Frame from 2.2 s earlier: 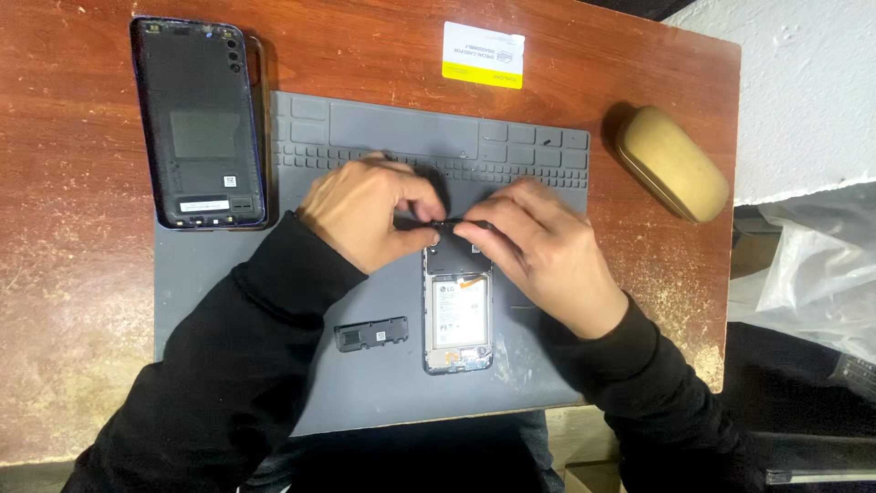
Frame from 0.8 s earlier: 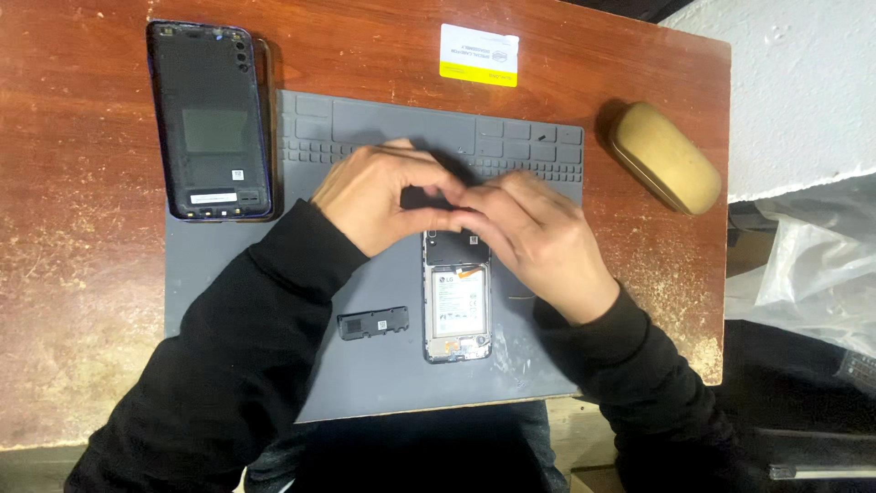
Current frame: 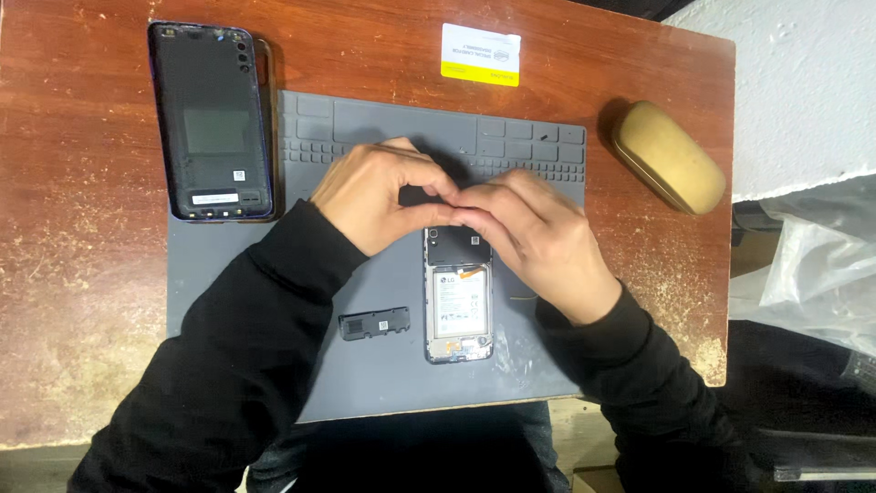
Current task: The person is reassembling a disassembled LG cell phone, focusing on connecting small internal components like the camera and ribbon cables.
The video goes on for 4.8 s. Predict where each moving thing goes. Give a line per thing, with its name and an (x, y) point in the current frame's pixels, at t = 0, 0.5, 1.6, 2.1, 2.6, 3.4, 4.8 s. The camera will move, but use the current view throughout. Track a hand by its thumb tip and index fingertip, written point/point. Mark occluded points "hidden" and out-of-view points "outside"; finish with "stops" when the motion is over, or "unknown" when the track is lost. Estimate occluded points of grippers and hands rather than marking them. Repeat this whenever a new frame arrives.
small black precision screwdriver: hidden hidden (525, 195) (539, 208) stops
tiny screw: hidden hidden hidden hidden hidden (388, 160) (443, 196)
left hand: (468, 222)/(455, 207) (468, 225)/(458, 205) (402, 139)/(403, 131) (382, 145)/(385, 142) (371, 137)/(373, 129) (377, 166)/(372, 158) (438, 196)/(437, 186)
right hand: (451, 211)/(450, 200) (452, 211)/(457, 205) (526, 191)/(538, 194) (543, 200)/(551, 199) (558, 201)/(562, 201) (556, 202)/(562, 201) (552, 206)/(560, 203)

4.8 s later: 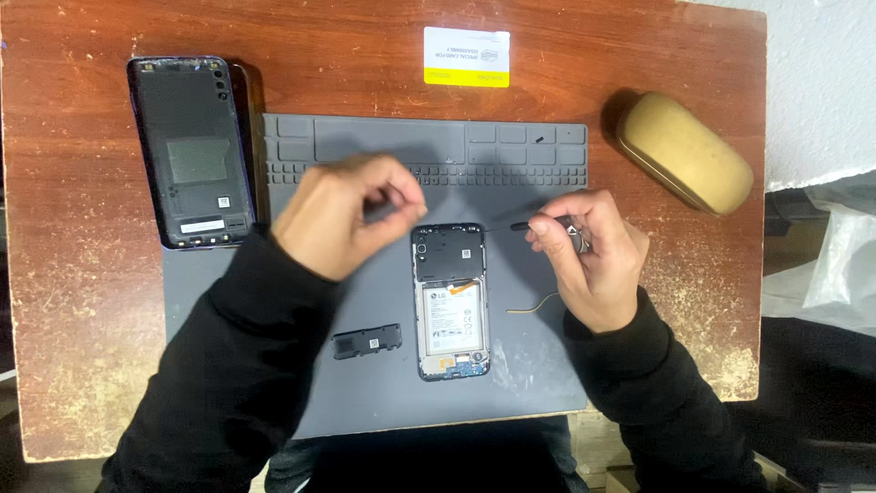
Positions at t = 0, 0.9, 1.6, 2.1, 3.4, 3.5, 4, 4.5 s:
small black precision screwdriver: (523, 226) (518, 228) (517, 230) (518, 231) (486, 227) stops
tiny screw: (424, 211) (456, 220) (457, 233) (454, 232) stops
left hand: (420, 211)/(416, 202) (450, 217)/(461, 218) (450, 231)/(454, 226) (448, 234)/(451, 224) (439, 226)/(444, 218) stops
right hand: (539, 217)/(549, 213) (532, 218)/(541, 217) (528, 224)/(539, 219) (530, 226)/(541, 222) (497, 229)/(490, 227) stops

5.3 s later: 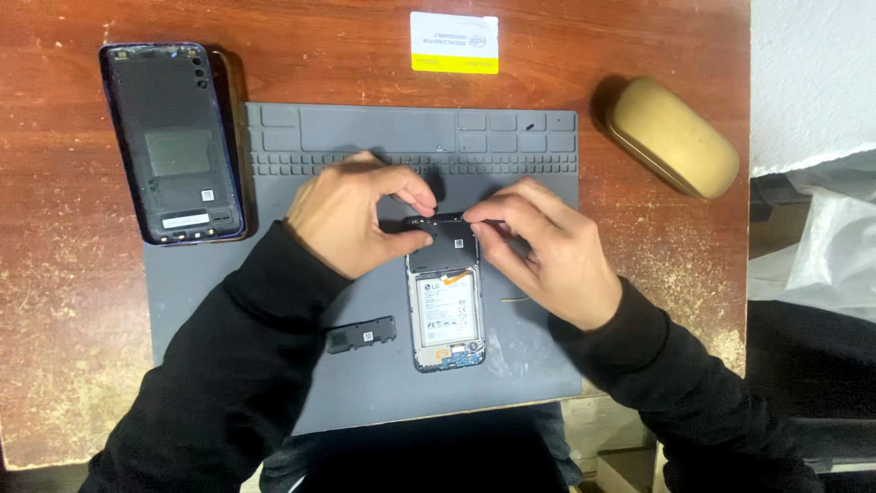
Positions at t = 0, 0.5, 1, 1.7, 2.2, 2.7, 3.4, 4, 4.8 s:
small black precision screwdriver: (464, 218) (455, 221) (455, 220) (451, 222) (437, 224) hidden hidden hidden hidden
left hand: (425, 232)/(429, 209) (424, 234)/(427, 207) (424, 234)/(427, 210) (422, 237)/(426, 212) (423, 239)/(424, 215) (444, 227)/(422, 228) (447, 218)/(450, 213) (458, 236)/(456, 219) (455, 233)/(445, 218)
right hand: (477, 220)/(467, 219) (465, 218)/(456, 225) (464, 218)/(458, 222) (463, 221)/(453, 225) (447, 224)/(455, 230) (418, 228)/(470, 228) (451, 224)/(461, 212) (438, 229)/(476, 230) (442, 227)/(457, 222)

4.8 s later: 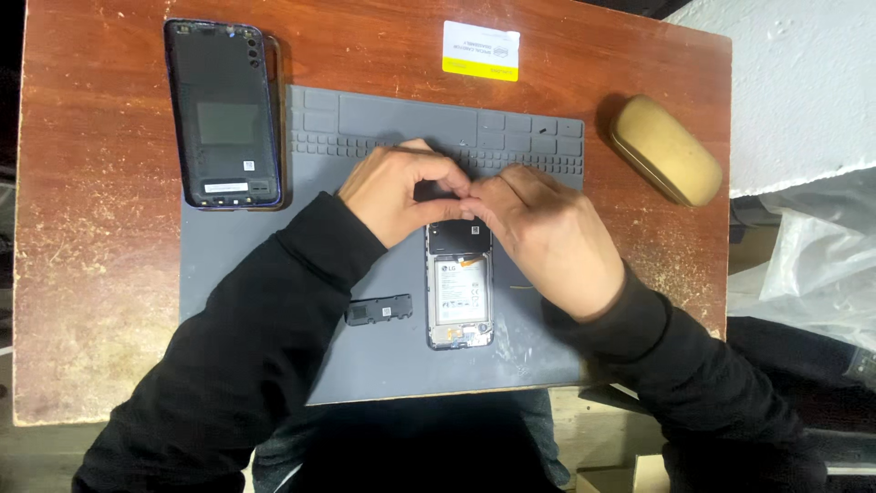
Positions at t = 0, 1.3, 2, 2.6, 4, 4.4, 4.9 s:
small black precision screwdriver: hidden (531, 240) (525, 239) (524, 236) (527, 233) (521, 228) (514, 228)
tiny screw: hidden (396, 148) (464, 219) stops
left hand: (477, 214)/(468, 201) (386, 149)/(379, 146) (455, 217)/(457, 216) stops
right hand: (468, 206)/(482, 202) (536, 243)/(539, 240) (528, 238)/(532, 236) (529, 234)/(532, 233) (529, 233)/(533, 232) (524, 230)/(526, 229) (516, 229)/(516, 232)

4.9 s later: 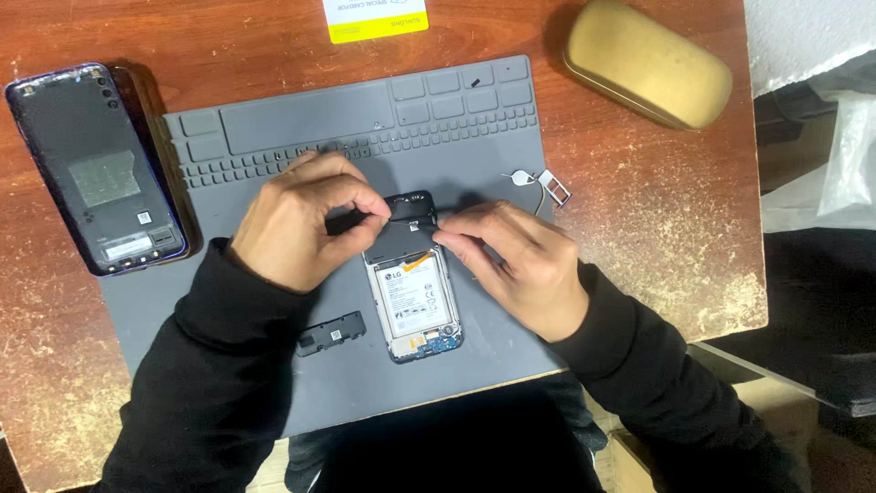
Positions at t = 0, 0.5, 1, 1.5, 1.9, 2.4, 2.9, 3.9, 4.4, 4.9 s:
small black precision screwdriver: (433, 227) (432, 228) (432, 228) (432, 227) (433, 222) (436, 224) (446, 209) (374, 217) (375, 216) (386, 220)
left hand: (379, 214)/(379, 216) (380, 215)/(381, 214) (379, 214)/(378, 214) (381, 215)/(380, 215) (379, 215)/(379, 220) (377, 215)/(377, 219) (361, 195)/(359, 194) (361, 203)/(361, 203) (362, 205)/(362, 205) (379, 224)/(375, 216)
right hand: (437, 228)/(436, 231) (435, 230)/(435, 230) (436, 230)/(435, 233) (437, 228)/(435, 231) (439, 224)/(439, 224) (442, 224)/(444, 227) (457, 207)/(451, 206) (377, 211)/(372, 210) (380, 212)/(375, 211) (371, 220)/(387, 217)

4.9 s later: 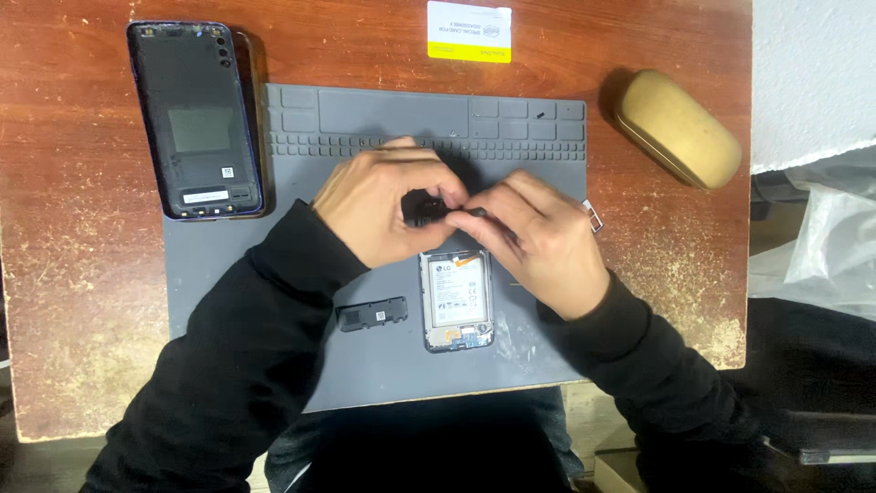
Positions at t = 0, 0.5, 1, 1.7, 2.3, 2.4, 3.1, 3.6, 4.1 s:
left hand: (453, 217)/(454, 209) (467, 227)/(459, 212) (474, 219)/(466, 208) (474, 225)/(462, 209) (474, 220)/(465, 203) (477, 226)/(467, 204) (474, 231)/(463, 207) (465, 223)/(460, 194) (414, 131)/(411, 122)
right hand: (455, 210)/(471, 210) (467, 212)/(467, 207) (458, 208)/(480, 210) (457, 212)/(478, 206) (456, 211)/(475, 205) (452, 212)/(481, 210) (456, 213)/(478, 212) (453, 214)/(475, 211) (452, 220)/(496, 228)

